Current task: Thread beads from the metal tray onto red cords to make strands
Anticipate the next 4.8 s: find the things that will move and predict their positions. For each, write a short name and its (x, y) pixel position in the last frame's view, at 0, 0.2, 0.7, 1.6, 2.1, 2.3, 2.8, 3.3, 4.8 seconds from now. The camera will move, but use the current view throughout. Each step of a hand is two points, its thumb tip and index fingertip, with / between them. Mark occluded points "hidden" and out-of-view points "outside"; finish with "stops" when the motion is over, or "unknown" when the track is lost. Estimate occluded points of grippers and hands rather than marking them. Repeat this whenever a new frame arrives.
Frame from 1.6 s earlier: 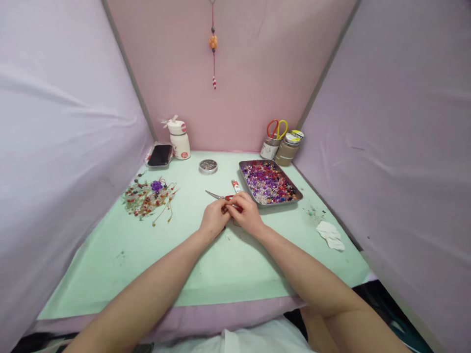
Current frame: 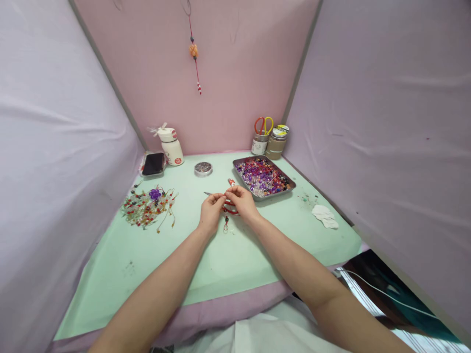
right hand: (225, 192)/(228, 193) (226, 192)/(230, 192) (227, 193)/(231, 189) (226, 195)/(226, 194) (226, 196)/(229, 198) (227, 197)/(228, 197) (225, 202)/(227, 203) (229, 189)/(230, 194) (224, 198)/(228, 193)

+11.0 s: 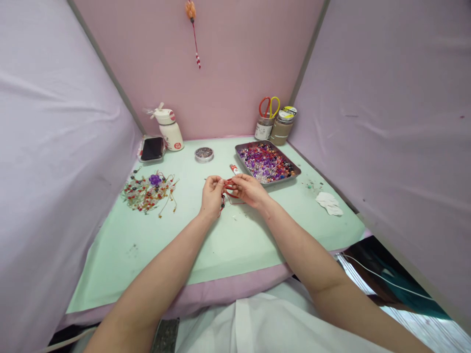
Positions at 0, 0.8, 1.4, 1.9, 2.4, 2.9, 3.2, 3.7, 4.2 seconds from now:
left hand: (223, 179)/(221, 180) (230, 186)/(222, 180) (229, 194)/(226, 179) (230, 185)/(219, 178) (231, 185)/(222, 177) (228, 183)/(221, 177) stops
right hand: (231, 178)/(234, 181) (231, 178)/(234, 181) (226, 185)/(228, 189) (231, 182)/(230, 184) stops

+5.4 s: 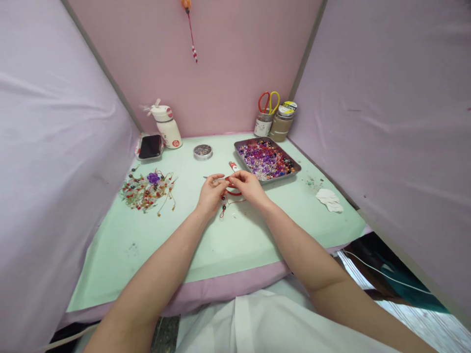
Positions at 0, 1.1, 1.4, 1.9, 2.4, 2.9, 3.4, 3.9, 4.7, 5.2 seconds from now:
left hand: (230, 182)/(223, 177) (227, 180)/(219, 176) (228, 181)/(220, 175) (228, 181)/(220, 175) (229, 182)/(227, 180) (230, 182)/(227, 181) (232, 182)/(228, 182) (230, 181)/(225, 181) (229, 183)/(223, 178) (227, 190)/(224, 177)

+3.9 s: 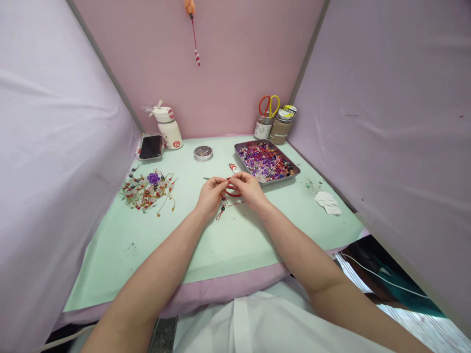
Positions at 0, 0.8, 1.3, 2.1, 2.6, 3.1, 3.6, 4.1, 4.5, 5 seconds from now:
left hand: (230, 182)/(226, 183) (229, 184)/(223, 179) (227, 192)/(224, 179) (227, 189)/(222, 178) (227, 187)/(221, 179) stops

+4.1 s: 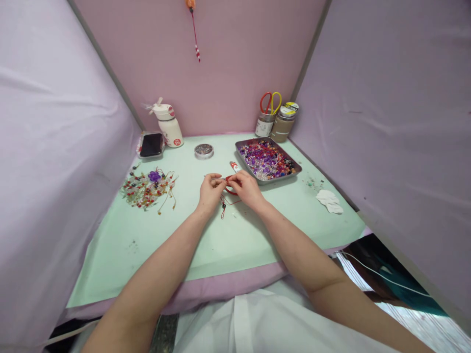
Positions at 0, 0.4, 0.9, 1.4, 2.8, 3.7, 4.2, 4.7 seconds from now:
left hand: (227, 182)/(220, 177) (229, 182)/(225, 180) (228, 182)/(228, 184) (228, 181)/(228, 182) (226, 180)/(227, 180) (226, 181)/(228, 184) (221, 173)/(221, 175) (216, 172)/(216, 173)

